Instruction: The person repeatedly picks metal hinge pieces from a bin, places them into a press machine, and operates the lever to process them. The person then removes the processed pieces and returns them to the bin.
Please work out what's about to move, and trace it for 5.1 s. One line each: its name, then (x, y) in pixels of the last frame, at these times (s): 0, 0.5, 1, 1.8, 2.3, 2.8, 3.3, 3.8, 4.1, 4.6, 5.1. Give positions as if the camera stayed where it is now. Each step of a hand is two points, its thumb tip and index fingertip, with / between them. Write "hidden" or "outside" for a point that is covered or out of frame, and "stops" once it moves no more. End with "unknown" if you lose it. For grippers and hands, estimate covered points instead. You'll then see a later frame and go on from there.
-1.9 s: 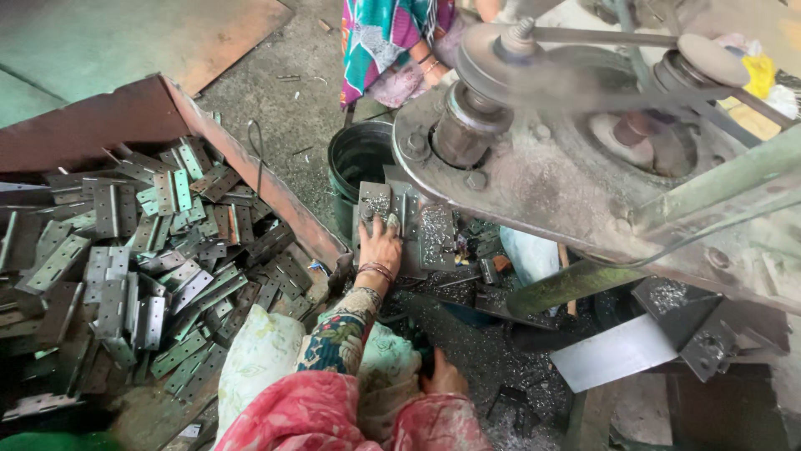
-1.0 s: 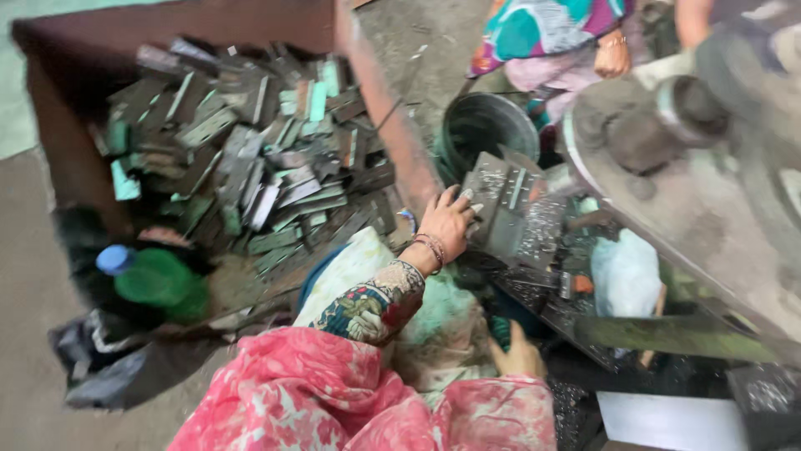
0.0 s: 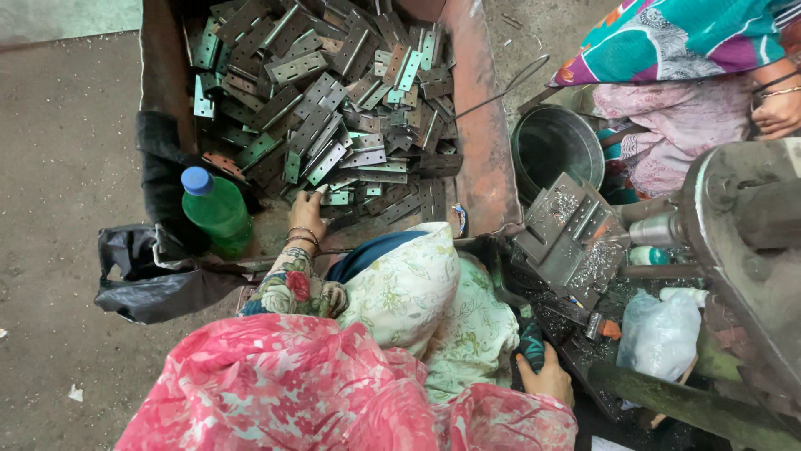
steel butt hinge: (583, 223) (583, 223) (583, 223) (583, 223) (583, 223) (593, 209) (605, 204) hidden hidden hidden hidden
steel butt hinge: (332, 197) (425, 164) (567, 263) (553, 257) (553, 256) (559, 245) (573, 243) (571, 232) (573, 232) (578, 228) (587, 227)
dark teal lever handle: (532, 347) (521, 346) (516, 346) (515, 344) (517, 342) (510, 343) (501, 357) (491, 356) (497, 352) (492, 353) (490, 359)
left hand: (325, 218)/(325, 189) (397, 186)/(409, 157) (545, 300)/(565, 281) (535, 296)/(538, 278) (534, 294)/(538, 277) (544, 287)/(545, 264) (548, 277)/(562, 259) (551, 265)/(550, 252) (556, 252)/(557, 240) (550, 256)/(556, 242) (553, 251)/(557, 239)
right hand: (518, 357)/(547, 341) (508, 359)/(537, 345) (505, 357)/(536, 342) (506, 358)/(537, 341) (507, 362)/(538, 341) (496, 362)/(528, 345) (489, 370)/(519, 354) (479, 366)/(509, 352) (486, 369)/(514, 355) (482, 361)/(510, 350) (473, 363)/(502, 352)

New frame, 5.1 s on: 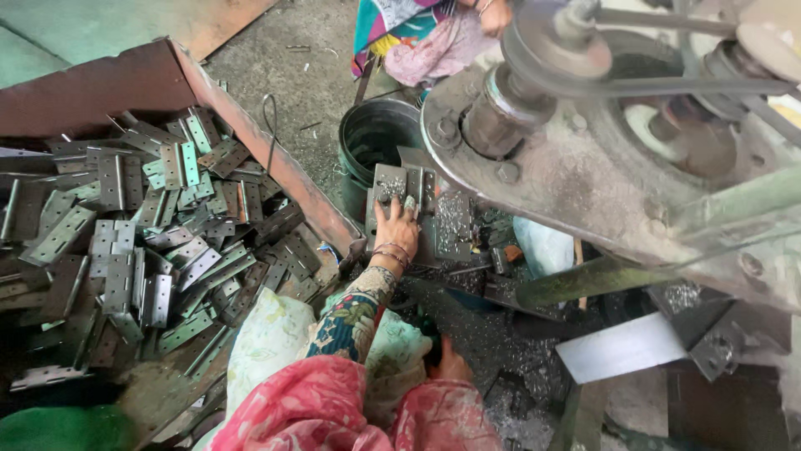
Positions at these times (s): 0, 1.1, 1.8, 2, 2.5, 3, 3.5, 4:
steel butt hinge: (419, 190) (405, 250) (409, 238) (405, 232) (407, 220) (407, 208) (406, 201) (413, 191)
dark teal lever handle: (432, 346) (427, 318) (425, 327) (425, 330) (424, 337) (426, 330) (424, 334) (434, 333)
left hand: (407, 228)/(406, 215) (404, 267)/(406, 256) (386, 249)/(384, 225) (390, 258)/(391, 234) (407, 254)/(402, 247) (404, 240)/(402, 227) (398, 230)/(399, 216) (407, 232)/(405, 221)
right hand: (420, 361)/(438, 333) (425, 329)/(440, 309) (426, 266)/(425, 247) (417, 268)/(406, 241) (423, 357)/(440, 322) (424, 351)/(439, 318) (423, 355)/(438, 322) (430, 354)/(445, 323)

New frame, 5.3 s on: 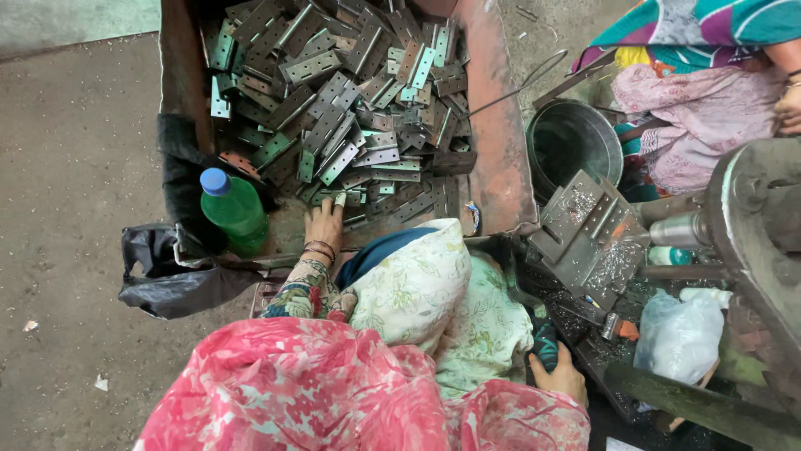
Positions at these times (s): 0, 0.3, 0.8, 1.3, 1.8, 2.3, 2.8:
steel butt hinge: (602, 222) (602, 222) (602, 222) (602, 222) (602, 222) (615, 205) (627, 187)
steel butt hinge: (338, 198) (344, 196) (356, 154) (561, 221) (581, 253) (584, 240) (596, 226)
dark teal lever handle: (544, 346) (545, 347) (539, 348) (531, 341) (532, 338) (528, 344) (519, 347)
left hand: (334, 221)/(340, 196) (336, 217)/(334, 185) (355, 182)/(360, 159) (543, 227)/(554, 207) (557, 289)/(577, 269) (557, 279)/(572, 260) (559, 262)/(567, 247)
right hand: (530, 357)/(562, 342) (530, 359)/(560, 344) (525, 358)/(554, 344) (517, 352)/(550, 338) (522, 354)/(555, 337) (514, 360)/(546, 343) (507, 361)/(539, 346)

